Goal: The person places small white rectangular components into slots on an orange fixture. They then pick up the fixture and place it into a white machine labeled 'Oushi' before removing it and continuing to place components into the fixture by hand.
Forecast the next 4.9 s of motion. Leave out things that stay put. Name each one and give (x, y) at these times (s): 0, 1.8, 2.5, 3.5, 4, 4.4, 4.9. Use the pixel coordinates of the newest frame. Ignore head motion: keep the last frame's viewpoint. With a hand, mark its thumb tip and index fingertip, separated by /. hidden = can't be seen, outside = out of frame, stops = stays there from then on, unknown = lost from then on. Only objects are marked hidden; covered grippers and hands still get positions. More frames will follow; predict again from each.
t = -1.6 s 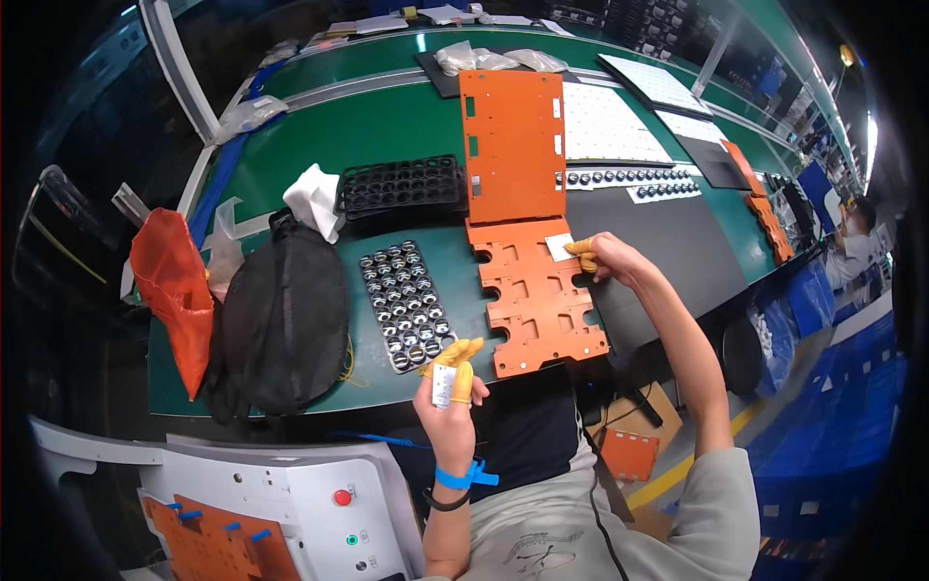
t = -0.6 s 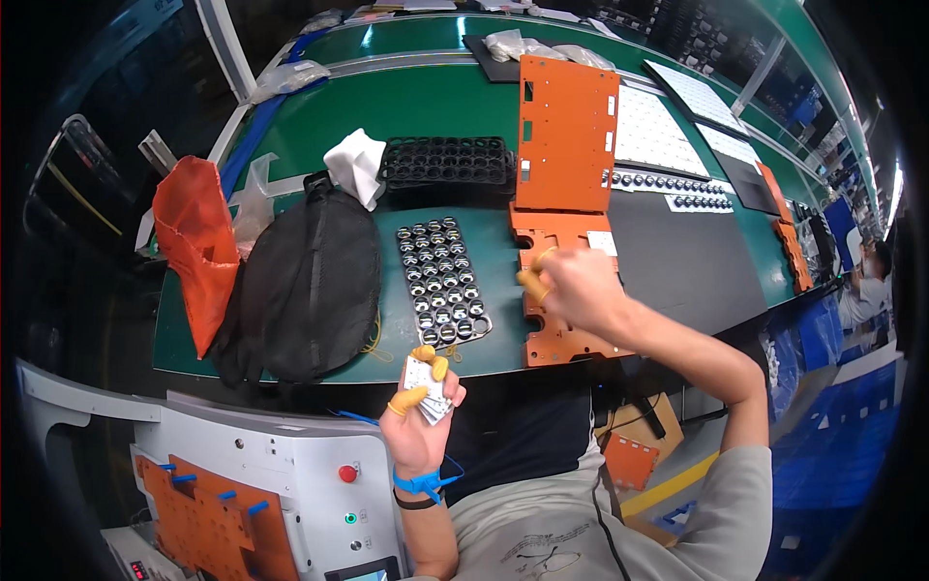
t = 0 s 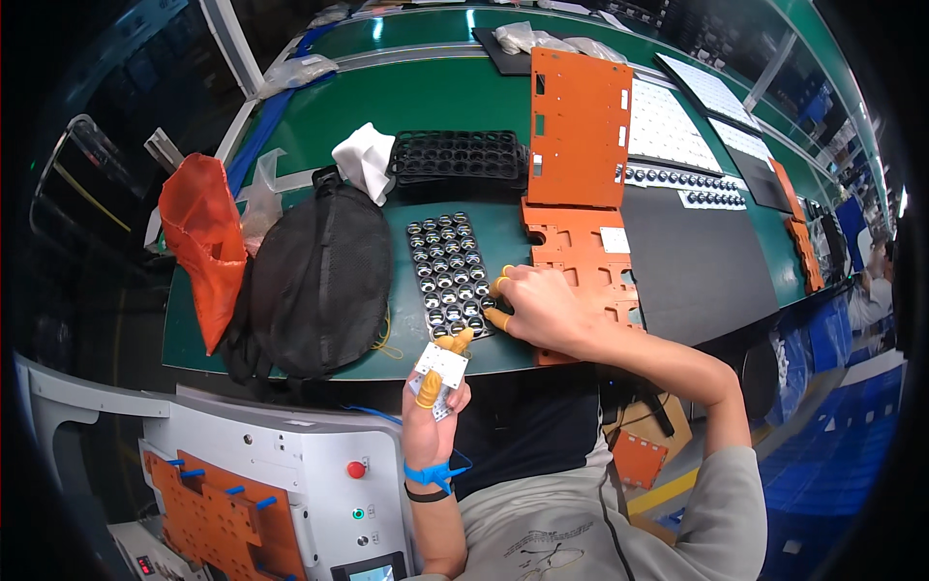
white square plate: (441, 363) hidden (615, 279) (622, 275) stops
white square plate: hidden hidden hidden (455, 391) (486, 389) (493, 384) (500, 380)
stack of white square plates: (437, 378) (525, 378) (513, 389) (460, 402) (466, 397) (472, 399) (481, 397)
round black lens: hidden hidden hidden (485, 293) (492, 333) (505, 381) (511, 384)
left hand: (424, 375)/(442, 352) (556, 370)/(541, 321) (555, 373)/(546, 342) (422, 380)/(467, 361) (475, 409)/(484, 347) (494, 410)/(480, 342) (528, 401)/(491, 346)
right hand: (493, 312)/(504, 300) (551, 355)/(554, 341) (619, 275)/(639, 301) (489, 296)/(497, 279) (500, 350)/(503, 321) (524, 394)/(502, 364) (536, 393)/(515, 371)

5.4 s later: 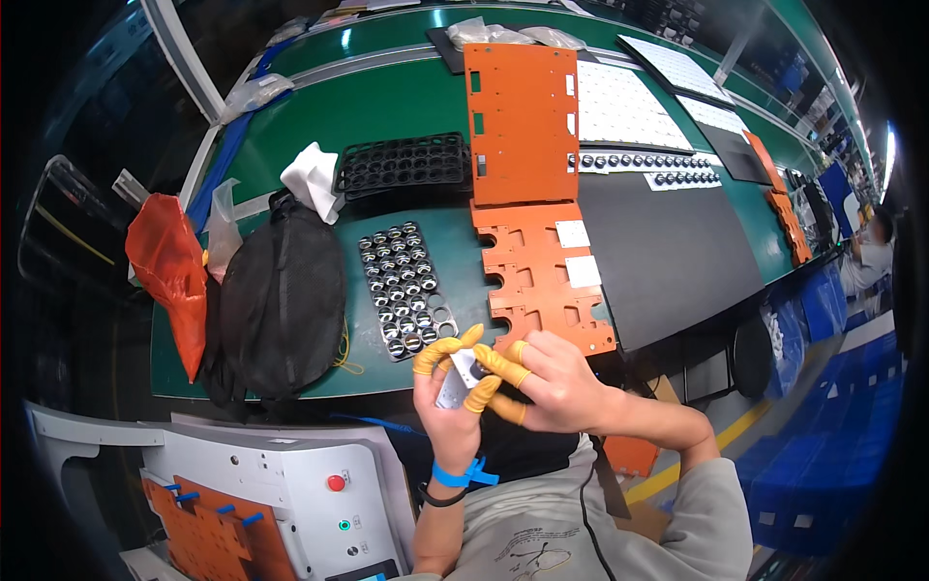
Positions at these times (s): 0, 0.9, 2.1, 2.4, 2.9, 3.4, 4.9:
white square plate: (467, 366) (589, 308) stops
stack of white square plates: (451, 389) hidden hidden hidden hidden (371, 432) (411, 413)
left hand: (501, 378)/(458, 338) (382, 491)/(416, 456) outside outside outside (338, 413)/(343, 372) (430, 415)/(391, 346)
right hand: (497, 392)/(485, 355) (595, 309)/(609, 331) (594, 310)/(604, 330) (595, 311)/(609, 331) (598, 311)/(611, 331) (590, 299)/(604, 296) (448, 396)/(421, 365)

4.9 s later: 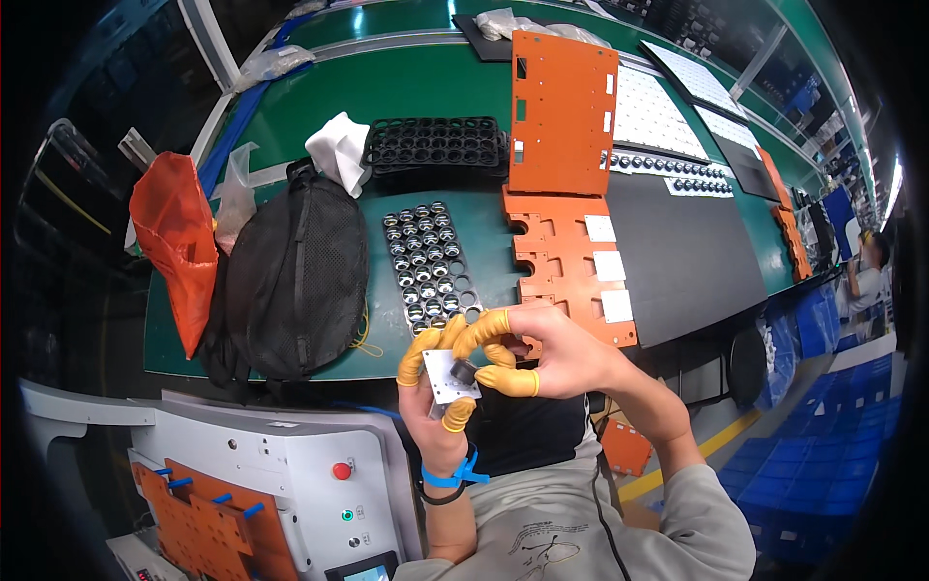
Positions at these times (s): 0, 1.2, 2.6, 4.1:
white square plate: (450, 375) (465, 369) (514, 229) (527, 227)
stack of white square plates: (443, 398) (459, 389) hidden (443, 361)
left hand: (468, 401)/(421, 328) (462, 384)/(457, 332) (503, 226)/(484, 227) (414, 347)/(432, 313)
right hand: (485, 382)/(458, 347) (495, 397)/(475, 361) (554, 299)/(567, 255) (450, 257)/(465, 245)

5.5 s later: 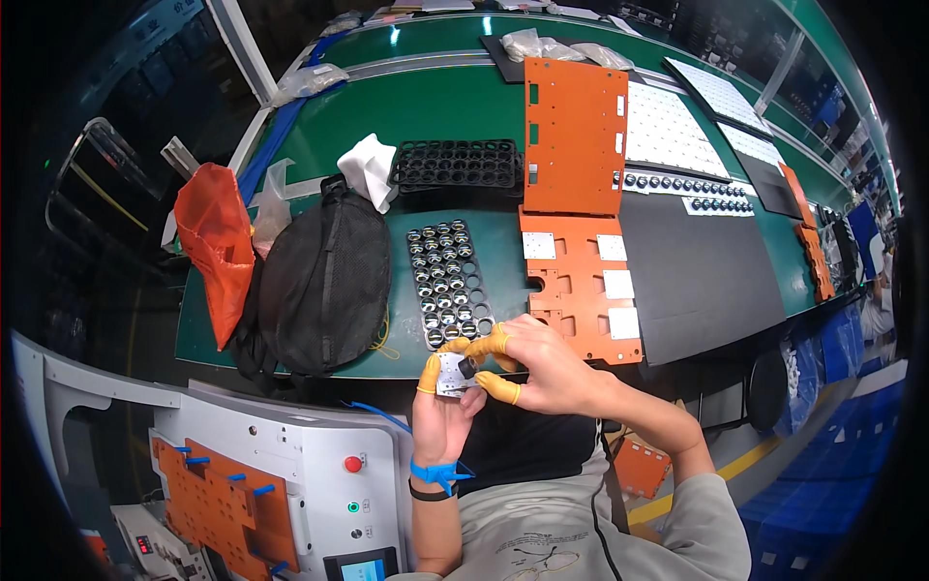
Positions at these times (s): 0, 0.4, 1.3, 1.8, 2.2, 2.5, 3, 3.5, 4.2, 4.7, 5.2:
white square plate: (451, 373) (456, 378) (475, 388) (487, 404) (500, 402) (517, 398) (519, 399) (525, 408) (527, 407) (531, 379) (554, 363)
round black lens: (467, 367) (464, 371) (484, 380) (495, 396) (505, 395) (522, 394) (521, 401) (526, 407) (526, 404) (523, 379) (547, 358)
left hand: (428, 358)/(462, 343) (431, 363)/(460, 340) (508, 395)/(475, 350) (519, 418)/(487, 369) (530, 413)/(501, 368) (547, 415)/(522, 368) (549, 415)/(521, 374) (553, 424)/(525, 385) (550, 423)/(519, 385) (502, 373)/(533, 345) (538, 375)/(526, 342)
right hand: (482, 382)/(469, 353) (479, 381)/(473, 356) (502, 392)/(493, 371) (511, 406)/(491, 382) (525, 404)/(513, 377) (544, 399)/(531, 379) (550, 409)/(534, 384) (560, 409)/(541, 389) (541, 414)/(531, 384) (532, 401)/(537, 363) (555, 374)/(557, 343)

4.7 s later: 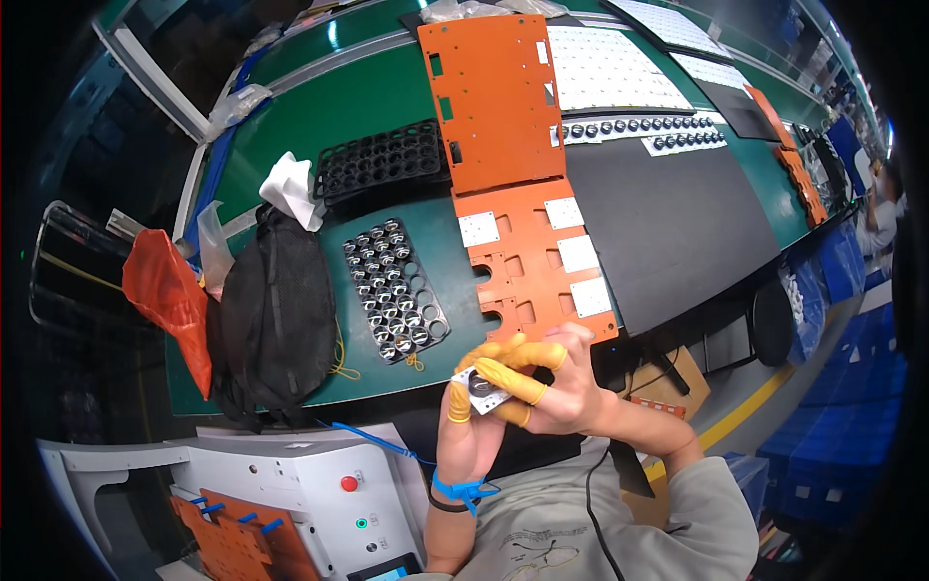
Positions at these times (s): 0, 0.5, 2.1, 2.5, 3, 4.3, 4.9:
white square plate: (482, 388) (510, 363) (487, 271) stops
white square plate: hidden hidden hidden (349, 397) (400, 399) (409, 399) (473, 369)
round black lens: (480, 383) (507, 354) hidden hidden hidden hidden hidden
round black lens: hidden hidden hidden hidden (411, 244) (410, 398) (460, 364)
left hand: (451, 385)/(490, 341) (499, 375)/(481, 339) (471, 286)/(449, 288) (379, 398)/(345, 367) (421, 407)/(384, 368) (452, 405)/(381, 368) (466, 378)/(444, 353)
right hand: (498, 403)/(488, 368) (520, 368)/(512, 338) (526, 320)/(528, 293) (457, 322)/(459, 304) (413, 255)/(427, 239) (433, 411)/(409, 382) (468, 381)/(456, 352)

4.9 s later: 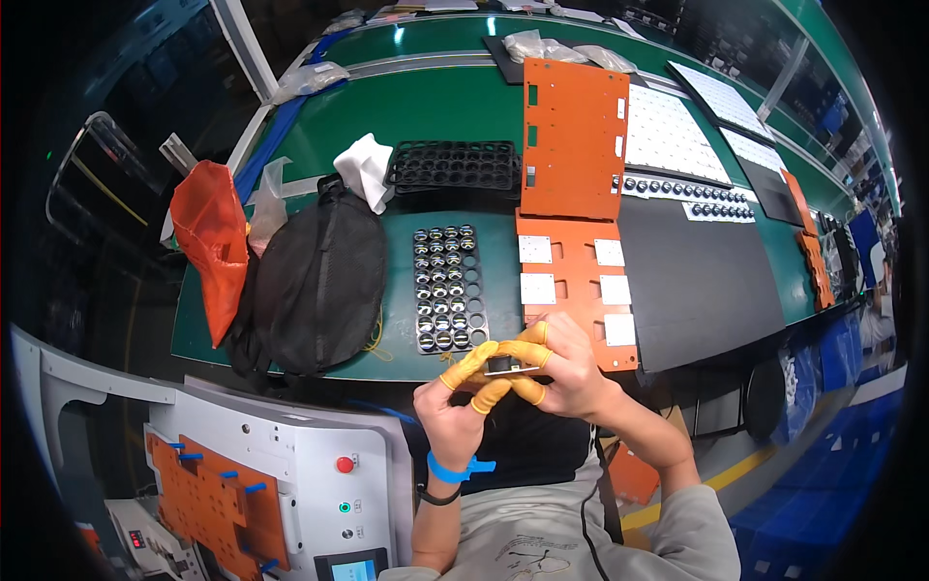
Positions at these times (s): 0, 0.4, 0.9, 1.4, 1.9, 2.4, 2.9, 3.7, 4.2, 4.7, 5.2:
orange hinged fixture: (568, 224) (568, 224) (568, 224) (568, 224) (576, 240) (573, 291) (584, 294) (184, 496) (193, 501) (195, 511) (195, 511)
white square plate: (511, 370) (520, 339) (535, 333) (535, 330) (535, 330) hidden hidden hidden hidden hidden hidden
left hand: (503, 377)/(486, 351) (512, 336)/(496, 334) (531, 331)/(511, 343) (531, 333)/(499, 339) (545, 378)/(512, 353) (547, 372)/(528, 341) (562, 375)/(537, 348) (266, 566)/(255, 574) (262, 555)/(253, 567) (265, 560)/(249, 569) outside
right hand: (503, 381)/(503, 350) (571, 341)/(573, 319) (595, 313)/(594, 298) (625, 181)/(667, 147) (633, 179)/(643, 161) (615, 351)/(638, 298) (636, 302)/(621, 291) (183, 490)/(179, 462) (189, 482)/(193, 453) (344, 529)/(318, 521) (404, 517)/(364, 512)

